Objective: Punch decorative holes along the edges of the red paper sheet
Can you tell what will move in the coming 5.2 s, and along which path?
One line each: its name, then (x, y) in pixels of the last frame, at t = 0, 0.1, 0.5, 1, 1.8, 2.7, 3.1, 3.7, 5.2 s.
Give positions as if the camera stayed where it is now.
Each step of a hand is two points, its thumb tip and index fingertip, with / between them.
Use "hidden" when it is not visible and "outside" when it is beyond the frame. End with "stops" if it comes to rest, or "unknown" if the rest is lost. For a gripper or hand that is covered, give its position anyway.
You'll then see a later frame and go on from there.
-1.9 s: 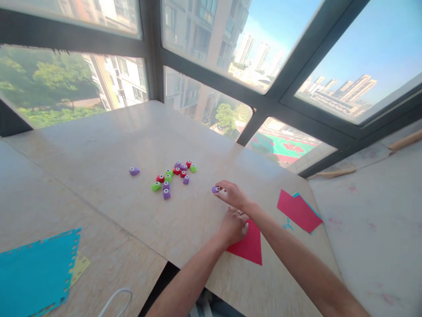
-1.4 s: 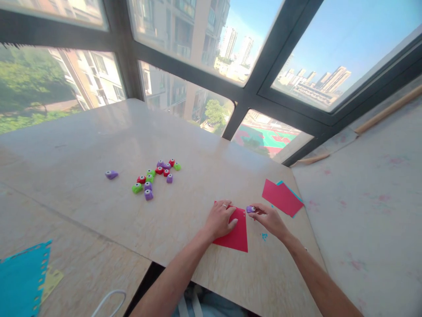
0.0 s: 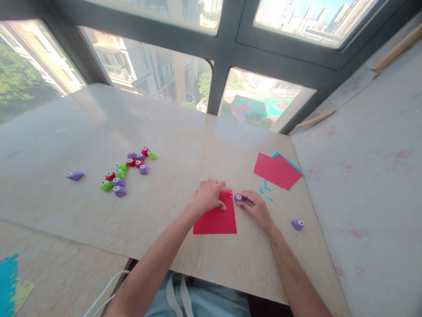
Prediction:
left hand: (226, 207)/(223, 190) (226, 207)/(223, 190) (226, 208)/(225, 190) (228, 209)/(226, 190) (220, 189)/(222, 193) (222, 187)/(223, 190) stops

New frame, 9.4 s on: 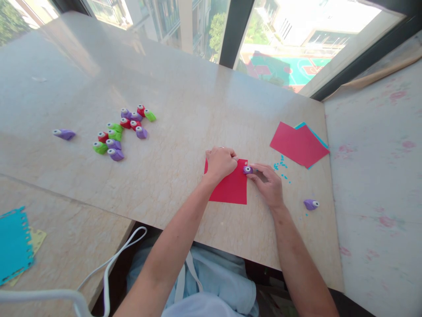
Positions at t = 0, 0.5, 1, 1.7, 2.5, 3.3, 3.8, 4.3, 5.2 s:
left hand: (235, 157)/(236, 161) (235, 157)/(236, 161) (234, 158)/(236, 161) (235, 157)/(236, 160) (233, 181)/(233, 166) stops
right hand: (250, 174)/(249, 167) (249, 177)/(249, 169) (251, 177)/(250, 170) (249, 174)/(248, 167) (249, 174)/(247, 167) (248, 175)/(247, 168) (259, 166)/(255, 162) (250, 168)/(252, 169) (246, 171)/(255, 173)

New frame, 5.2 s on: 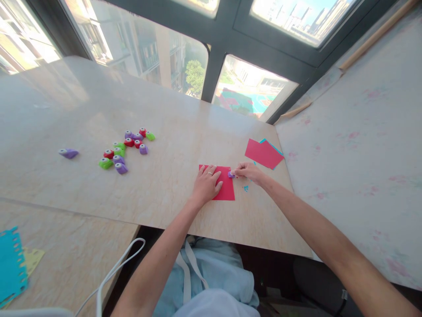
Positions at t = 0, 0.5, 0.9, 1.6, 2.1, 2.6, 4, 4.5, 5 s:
purple craft punch: (231, 174) (232, 175) (232, 174) (231, 175) (235, 174) (251, 177) (272, 193) stops
left hand: (221, 182)/(221, 174) (221, 182)/(221, 174) (221, 182)/(221, 174) (221, 182)/(221, 174) (221, 182)/(221, 174) (220, 181)/(221, 174) (215, 174)/(218, 173) (144, 167)/(142, 165) (126, 169)/(110, 167)
right hand: (231, 173)/(238, 174) (231, 173)/(239, 174) (233, 172)/(239, 174) (232, 176)/(232, 172) (234, 178)/(235, 175) (251, 176)/(250, 178) (273, 194)/(275, 193) (271, 196)/(271, 195) unknown

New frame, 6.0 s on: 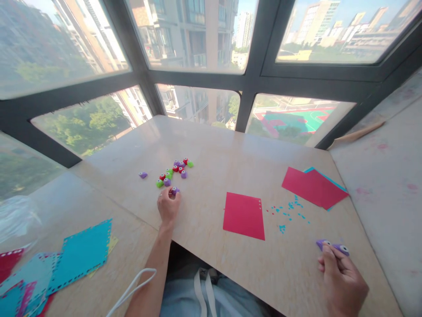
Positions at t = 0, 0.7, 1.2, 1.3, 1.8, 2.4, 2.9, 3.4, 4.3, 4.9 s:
purple craft punch: (167, 183) (167, 183) (170, 182) (172, 183) (191, 182) (247, 207) (266, 219) (279, 212) (267, 208) (266, 207)
left hand: (176, 193)/(173, 188) (174, 186)/(165, 182) (173, 183)/(170, 180) (174, 184)/(172, 180) (192, 185)/(190, 180) (248, 212)/(246, 202) (262, 227)/(264, 216) (267, 229)/(262, 218) (255, 203)/(252, 200) (253, 201)/(251, 200)
right hand: (322, 247)/(324, 244) (321, 248)/(323, 246) (320, 247)/(322, 246) (320, 247)/(322, 245) (321, 247)/(324, 245) (258, 223)/(256, 213) (261, 220)/(257, 215) (277, 214)/(276, 209) (271, 211)/(263, 204) (268, 210)/(263, 203)

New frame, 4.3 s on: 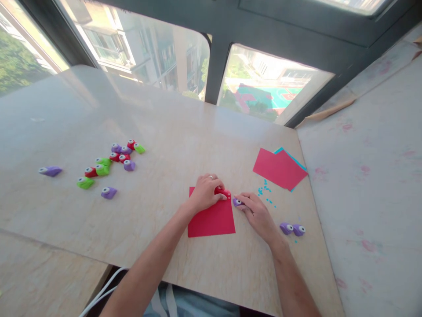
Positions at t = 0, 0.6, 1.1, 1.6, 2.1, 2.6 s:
left hand: (225, 195)/(222, 192) (223, 193)/(221, 192) (220, 192)/(225, 185) (220, 188)/(225, 185) stops

